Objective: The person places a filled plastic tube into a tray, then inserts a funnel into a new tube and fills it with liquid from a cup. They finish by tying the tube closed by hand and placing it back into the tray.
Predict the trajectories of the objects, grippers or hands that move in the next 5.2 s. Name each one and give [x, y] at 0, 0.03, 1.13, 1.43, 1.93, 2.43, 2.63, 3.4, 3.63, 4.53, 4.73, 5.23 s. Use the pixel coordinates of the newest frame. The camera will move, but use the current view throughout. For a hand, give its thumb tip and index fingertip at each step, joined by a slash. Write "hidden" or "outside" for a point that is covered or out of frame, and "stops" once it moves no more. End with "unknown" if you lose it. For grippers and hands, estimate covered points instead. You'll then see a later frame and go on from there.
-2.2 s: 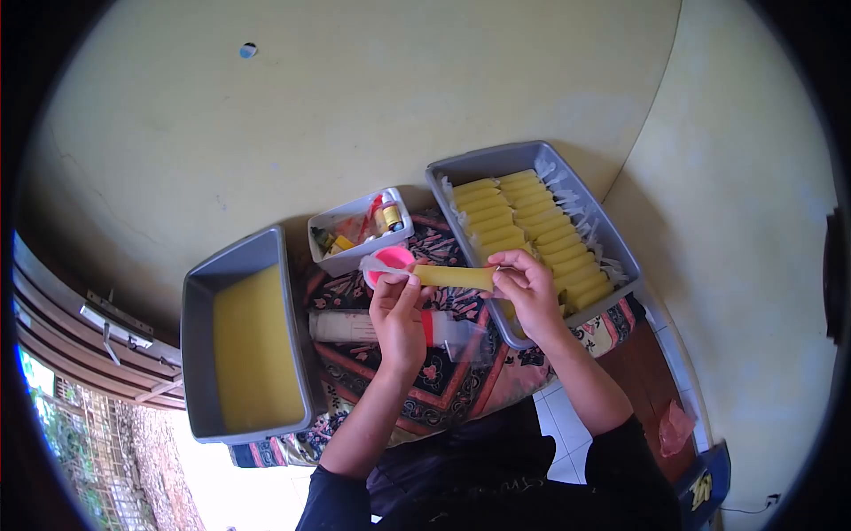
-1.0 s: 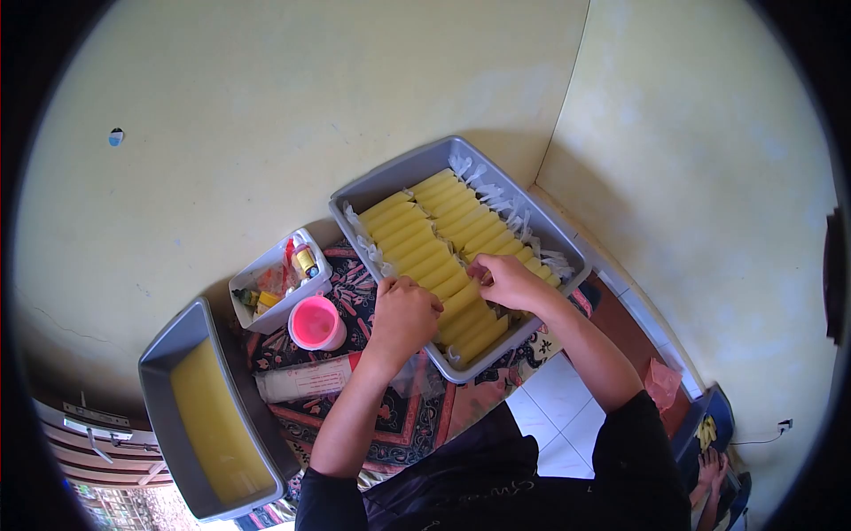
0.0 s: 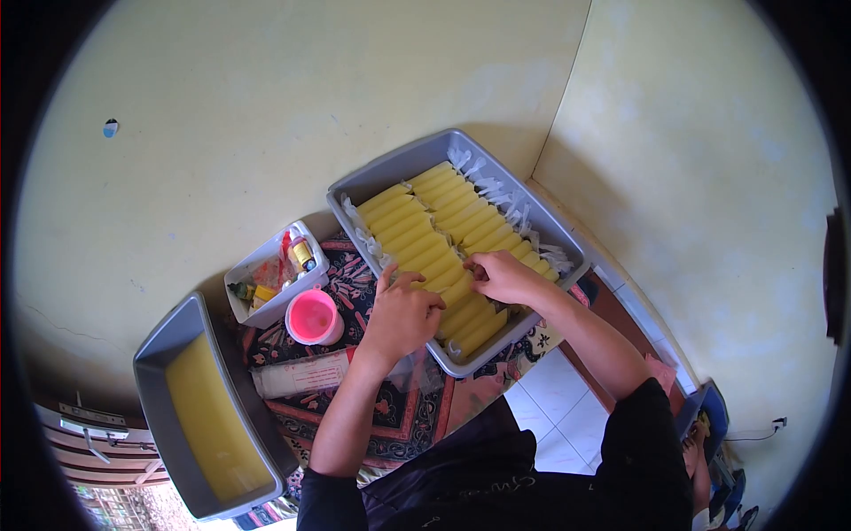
clear plastic tube sleeve: hidden hidden [393, 374] [401, 374] [354, 381] [355, 380] [351, 384] [342, 413] [347, 409] [332, 406] [337, 406] [350, 409]
left hand: [433, 303]/[438, 303] [433, 302]/[439, 302] [385, 398]/[380, 378] [396, 400]/[393, 378] [333, 374]/[334, 367] [337, 378]/[324, 366] [329, 379]/[320, 371] [331, 390]/[329, 382] [330, 388]/[331, 378] [322, 389]/[324, 379] [338, 393]/[328, 378] [344, 429]/[343, 421]
right hand: [472, 282]/[470, 265] [471, 282]/[470, 265] [405, 381]/[408, 370] [413, 374]/[414, 363] [374, 391]/[373, 388] [377, 391]/[367, 373] [380, 388]/[370, 372] [350, 397]/[339, 382] [351, 393]/[348, 385] [336, 378]/[337, 375] [342, 373]/[339, 367] [359, 371]/[343, 376]

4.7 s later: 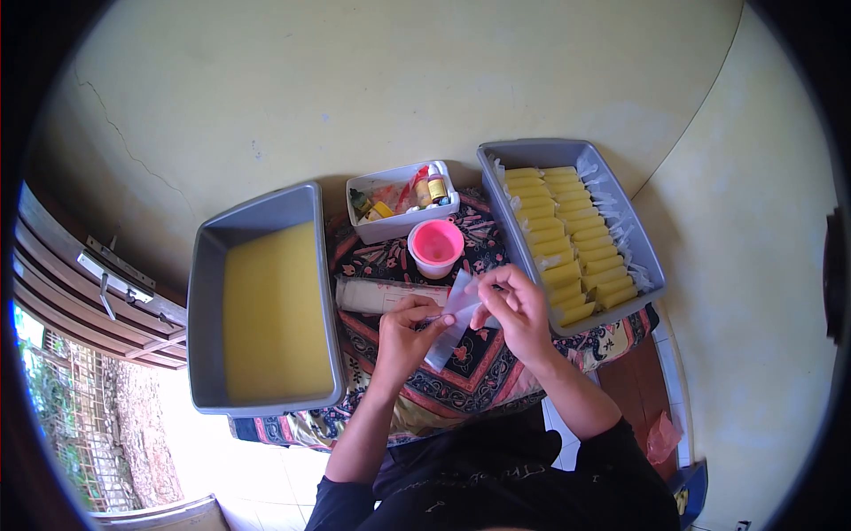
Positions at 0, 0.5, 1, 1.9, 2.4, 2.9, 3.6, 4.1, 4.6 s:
clear plastic tube sleeve: [451, 325] [467, 330] [462, 320] [435, 325] [432, 327] [438, 321] [438, 318] [427, 315] [410, 318]
pink funnel: [437, 243] [437, 243] [437, 243] [436, 241] [442, 230] [471, 223] [455, 242] [423, 249] [385, 266]
translucent white plastic cup: [435, 265] [435, 265] [435, 265] [435, 265] [435, 265] [435, 265] [435, 265] [435, 265] [435, 248]
left hand: [447, 317]/[443, 300] [454, 347]/[462, 337] [433, 310]/[440, 302] [411, 302]/[409, 300] [410, 298]/[406, 293] [432, 273]/[422, 266] [436, 276]/[426, 265] [421, 281]/[409, 268] [397, 296]/[395, 287]
right hand: [483, 289]/[481, 284] [490, 297]/[464, 300] [457, 322]/[449, 319] [442, 260]/[441, 249] [445, 252]/[445, 247] [495, 243]/[491, 236] [475, 265]/[471, 258] [453, 256]/[456, 248] [450, 246]/[453, 261]

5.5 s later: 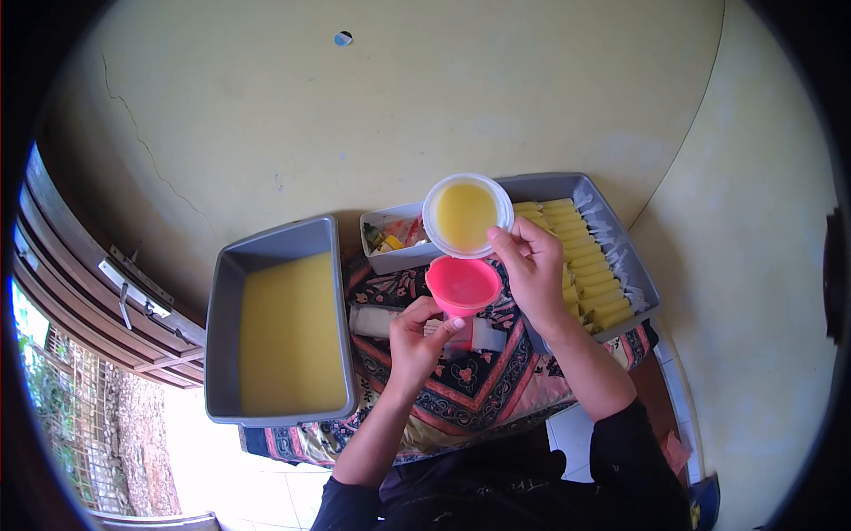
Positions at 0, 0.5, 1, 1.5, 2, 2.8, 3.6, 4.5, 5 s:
clear plastic tube sleeve: [460, 337] [462, 339] [456, 341] [452, 339] [447, 337] [448, 337] [413, 328] [425, 332] [420, 325]
pink funnel: [463, 284] [467, 274] [466, 273] [462, 273] [454, 271] [456, 272] [394, 270] [438, 268] [454, 268]
translucent white plastic cup: [468, 215] [478, 212] [474, 211] [467, 209] [470, 201] [464, 211] [460, 258] [449, 295] [449, 295]
left hand: [462, 317]/[458, 306] [467, 308]/[463, 296] [466, 306]/[462, 293] [461, 305]/[457, 292] [456, 306]/[452, 291] [457, 307]/[451, 293] [409, 300]/[403, 287] [432, 302]/[430, 289] [419, 296]/[417, 291]
right hand: [494, 224]/[509, 253] [502, 219]/[524, 250] [500, 219]/[523, 249] [493, 220]/[516, 248] [497, 211]/[503, 237] [492, 223]/[510, 248] [476, 267]/[479, 283] [455, 290]/[464, 267] [462, 289]/[469, 273]

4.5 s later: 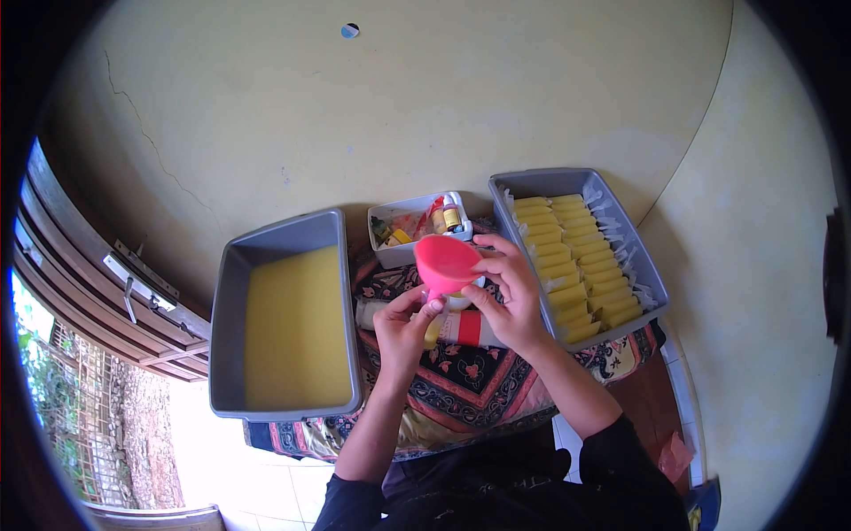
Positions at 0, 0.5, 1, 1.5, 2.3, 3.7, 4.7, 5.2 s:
clear plastic tube sleeve: [432, 328] [427, 321] [451, 310] [463, 314] [447, 329] [447, 339] [456, 343] [470, 352]
pink funnel: [447, 263] [462, 263] [461, 275] stops
left hand: [440, 298]/[438, 284] [426, 291]/[425, 285] [428, 283]/[439, 270] [445, 293]/[473, 289] [454, 296]/[460, 322] [457, 342]/[457, 346] [469, 332]/[476, 323] [469, 331]/[473, 343]
right hand: [464, 286]/[473, 262] [470, 284]/[478, 268] [449, 279]/[454, 274] [475, 268]/[472, 272] [492, 271]/[484, 240] [493, 312]/[497, 332] [465, 325]/[469, 320] [487, 311]/[485, 326]

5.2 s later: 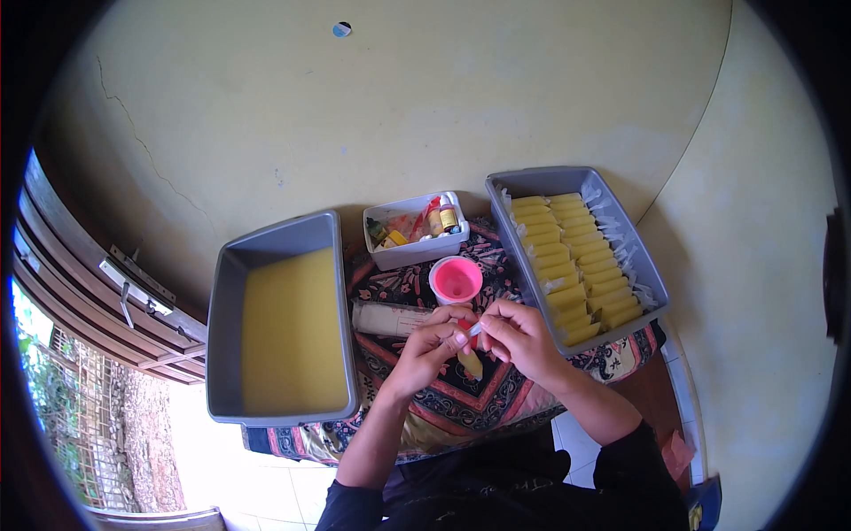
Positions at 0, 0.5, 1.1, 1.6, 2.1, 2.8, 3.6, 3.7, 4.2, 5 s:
left hand: [466, 336]/[470, 348] [474, 338]/[477, 336] [470, 346]/[472, 333] [466, 351]/[465, 346] [457, 352]/[455, 345] [470, 353]/[468, 348] [470, 346]/[464, 340] [468, 343]/[462, 338] [466, 343]/[461, 336] [452, 338]/[449, 326]
right hand: [484, 316]/[482, 330] [501, 302]/[494, 317] [476, 331]/[482, 328] [472, 336]/[476, 333] [457, 340]/[459, 340] [472, 359]/[475, 355] [473, 344]/[479, 336] [474, 346]/[479, 335] [470, 335]/[470, 325] [463, 333]/[468, 330]

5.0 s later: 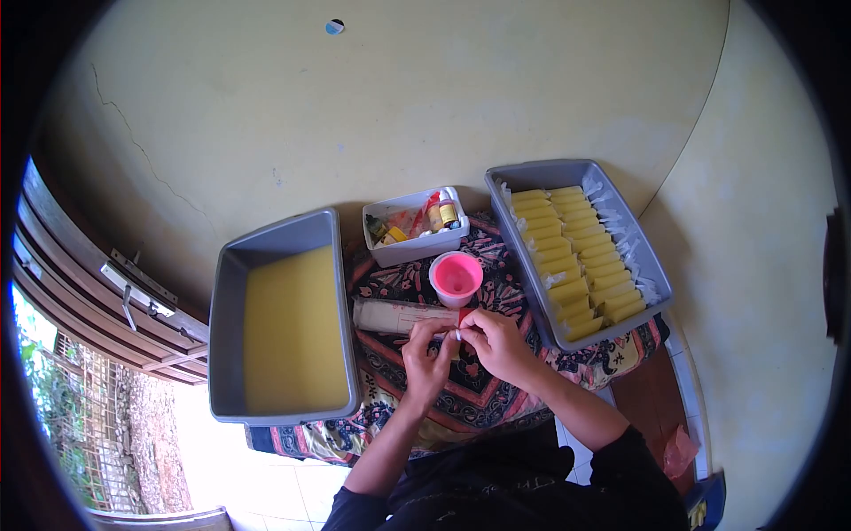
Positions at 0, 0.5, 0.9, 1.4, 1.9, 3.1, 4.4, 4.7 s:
clear plastic tube sleeve: [455, 350] [457, 356] [461, 355] [459, 349] [464, 349] [478, 345] stops
left hand: [453, 335]/[449, 322] [454, 344]/[453, 341] [458, 346]/[457, 337] [462, 339]/[456, 333] [467, 341]/[463, 333] [466, 340]/[452, 328] [471, 341]/[473, 334] [473, 339]/[473, 331]
right hand: [463, 329]/[468, 326] [470, 325]/[476, 335] [478, 328]/[481, 336] [473, 324]/[472, 325] [469, 327]/[468, 322] [483, 311]/[481, 323] [490, 315]/[489, 324] [482, 317]/[480, 323]

